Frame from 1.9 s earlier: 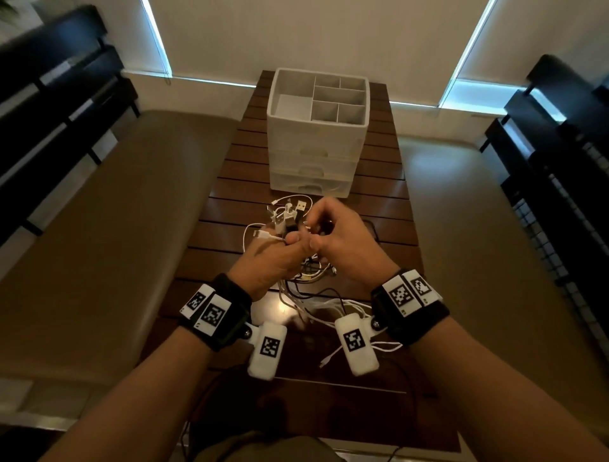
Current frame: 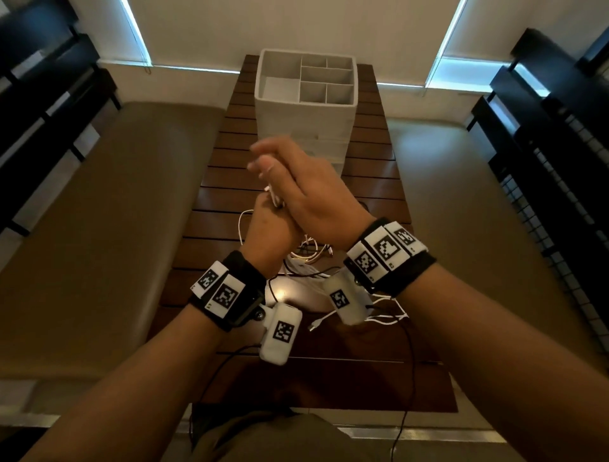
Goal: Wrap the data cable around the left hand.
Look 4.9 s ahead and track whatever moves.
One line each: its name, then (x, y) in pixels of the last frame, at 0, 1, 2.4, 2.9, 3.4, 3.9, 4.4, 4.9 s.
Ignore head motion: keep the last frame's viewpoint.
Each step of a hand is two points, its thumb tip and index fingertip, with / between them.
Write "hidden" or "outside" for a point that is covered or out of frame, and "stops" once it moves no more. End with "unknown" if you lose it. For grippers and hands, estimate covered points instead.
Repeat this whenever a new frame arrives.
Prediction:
bundle of white data cables: (295, 267) (275, 263) (269, 277) (285, 280) (293, 281) (301, 271) (280, 265) (288, 278)
white data cable: hidden (302, 225) (294, 213) (300, 137) (315, 102) (307, 178) (297, 210) (324, 152)
left hand: (302, 201)/(305, 191) (261, 191)/(241, 222) (252, 204)/(239, 229) (264, 201)/(276, 221) (274, 193)/(293, 196) (289, 179)/(303, 187) (248, 182)/(262, 192) (276, 192)/(287, 218)
right hand: (268, 159)/(260, 152) (312, 281)/(335, 297) (301, 182)/(300, 189) (332, 97)/(331, 107) (367, 71)/(367, 82) (309, 205)/(310, 199) (338, 219)/(341, 230) (362, 148)/(351, 164)

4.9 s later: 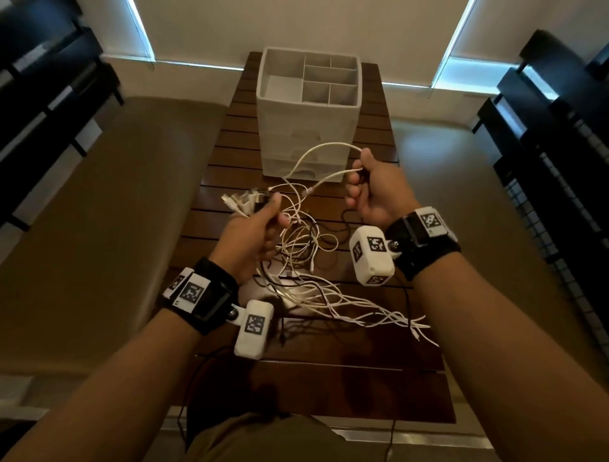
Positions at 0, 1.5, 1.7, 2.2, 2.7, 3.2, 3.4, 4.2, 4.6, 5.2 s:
bundle of white data cables: (285, 284) (291, 280) (291, 279) (290, 278) (279, 269) (271, 279) (264, 283) (281, 278) (289, 286) (287, 314)
white data cable: (324, 157) (301, 242) (301, 247) (301, 254) (294, 246) (288, 252) (287, 248) (307, 157) (326, 129) (324, 270)
left hand: (275, 195)/(285, 222) (308, 224)/(306, 235) (309, 231)/(304, 238) (297, 219)/(300, 224) (278, 183)/(258, 208) (265, 194)/(240, 223) (263, 195)/(239, 229) (249, 193)/(237, 215) (263, 202)/(246, 222) (284, 224)/(268, 250)
right hand: (364, 152)/(353, 167) (301, 211)/(300, 206) (296, 217)/(306, 209) (274, 206)/(274, 185) (291, 160)/(287, 147) (294, 206)/(296, 177) (286, 227)/(284, 214) (329, 130)/(336, 132) (331, 96)/(325, 108) (352, 257)/(370, 247)

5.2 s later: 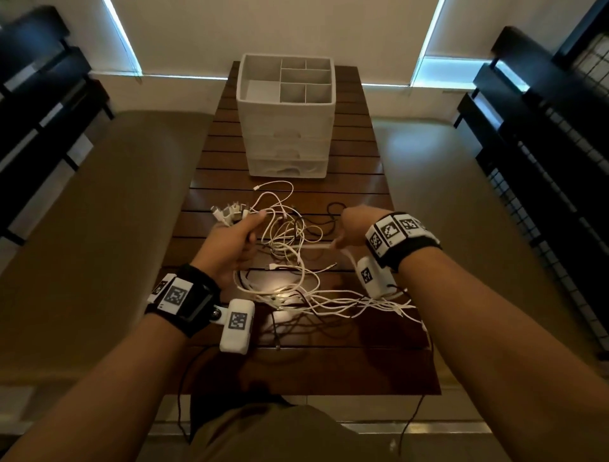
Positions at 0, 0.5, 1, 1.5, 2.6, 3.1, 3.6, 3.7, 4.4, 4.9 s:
bundle of white data cables: (271, 295) (243, 230) (252, 230) (232, 209) (276, 202) (255, 189) (255, 183) (256, 184) (250, 193) (253, 193)
left hand: (264, 212)/(250, 236) (201, 149)/(220, 190) (191, 138)/(192, 182) (126, 104)/(135, 155) (297, 207)/(287, 219) (249, 181)/(231, 202) (220, 171)/(214, 194) (218, 170)/(213, 196) (205, 176)/(201, 201) (216, 174)/(209, 198)
right hand: (333, 243)/(350, 233) (236, 243)/(251, 245) (300, 252)/(310, 260) (322, 239)/(329, 246) (278, 221)/(289, 220) (295, 210)/(306, 210) (327, 219)/(332, 215) (330, 222)/(334, 219) (386, 209)/(378, 212) (378, 206)/(389, 213)

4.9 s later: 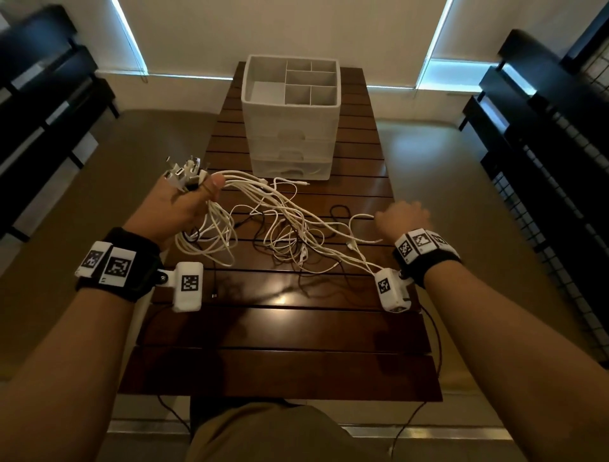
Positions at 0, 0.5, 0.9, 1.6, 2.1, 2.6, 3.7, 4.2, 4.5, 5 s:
bundle of white data cables: (257, 195) (266, 187) (267, 187) (278, 226) (256, 231) (255, 242) (260, 251) (264, 255) (265, 257) (258, 226)
left hand: (220, 176)/(212, 200) (249, 176)/(238, 202) (235, 176)/(226, 203) (286, 218)/(275, 234) (204, 153)/(202, 183) (237, 159)/(221, 203) (209, 166)/(193, 203) (190, 160)/(174, 197) (210, 157)/(193, 195) (198, 128)/(186, 170)
right hand: (382, 210)/(393, 217) (301, 222)/(311, 223) (337, 203)/(361, 203) (302, 245)/(290, 189) (352, 223)/(352, 224) (260, 275)/(254, 217) (336, 276)/(358, 284) (367, 245)/(383, 265) (363, 235)/(371, 247) (292, 248)/(295, 252)

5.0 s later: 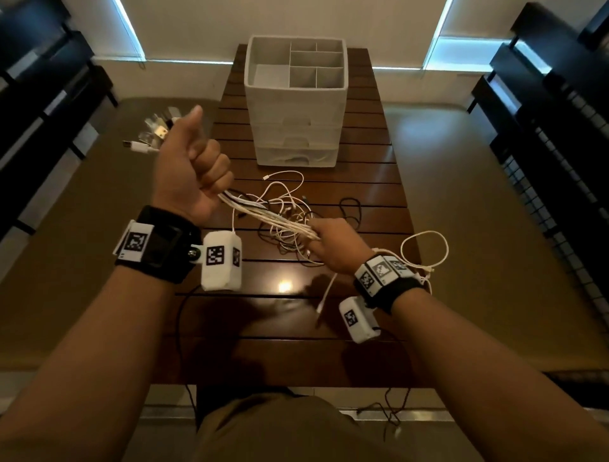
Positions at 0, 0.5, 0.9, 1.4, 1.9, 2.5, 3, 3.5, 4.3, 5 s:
bundle of white data cables: (266, 215) (275, 218) (281, 233) (317, 243) (362, 239) (356, 245) (295, 272) (270, 247) (275, 261) (279, 269)
black data cable: (346, 211) (346, 211) (346, 211) (346, 211) (346, 211) (346, 211) (346, 211) (346, 211) (346, 211) (314, 184)
left hand: (202, 113)/(191, 159) (171, 125)/(157, 166) (215, 140)/(198, 179) (329, 202)/(332, 212) (364, 250)/(359, 254) (349, 255)/(335, 264) (317, 210)/(315, 222) (222, 160)/(217, 196) (254, 185)/(240, 211) (263, 190)/(267, 213)
right hand: (301, 238)/(304, 242) (388, 232)/(402, 240) (390, 249)/(407, 249) (387, 240)/(388, 242) (359, 252)/(373, 247) (407, 259)/(422, 250) (320, 288)/(310, 232) (304, 280)/(306, 260) (284, 228)/(292, 226) (317, 161)/(316, 161)

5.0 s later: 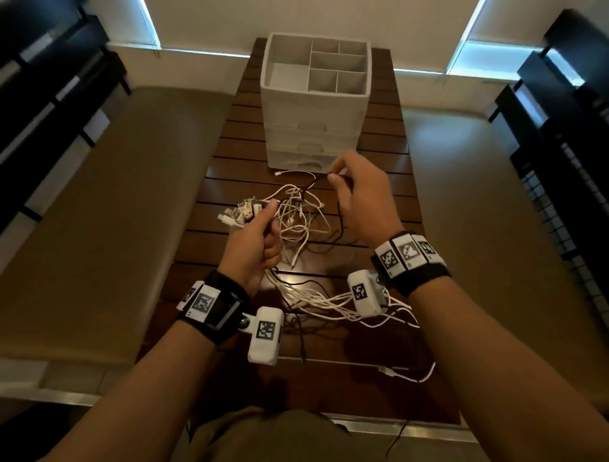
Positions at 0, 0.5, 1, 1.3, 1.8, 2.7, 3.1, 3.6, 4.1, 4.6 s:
bundle of white data cables: (285, 290) (307, 286) (308, 259) (303, 281) (300, 295) (298, 269) (292, 255) (303, 276) (302, 264) (306, 244)
black data cable: (328, 200) (324, 148) (337, 198) (348, 254) (336, 239) (330, 171) (310, 230) (323, 244) (317, 244) (321, 239)
left hand: (274, 203)/(277, 230) (313, 194)/(338, 214) (288, 175)/(302, 189) (322, 213)/(326, 233) (321, 239)/(321, 251) (311, 185)/(324, 199) (295, 168)/(300, 191) (330, 210)/(323, 228) (325, 201)/(329, 201) (315, 170)/(325, 180)
right hand: (334, 176)/(333, 176) (367, 145)/(366, 149) (351, 212)/(360, 216) (317, 181)/(324, 221) (296, 193)/(304, 204) (313, 218)/(312, 203) (324, 279)/(324, 272) (329, 171)/(320, 174) (324, 189)/(316, 179) (324, 171)/(317, 157)

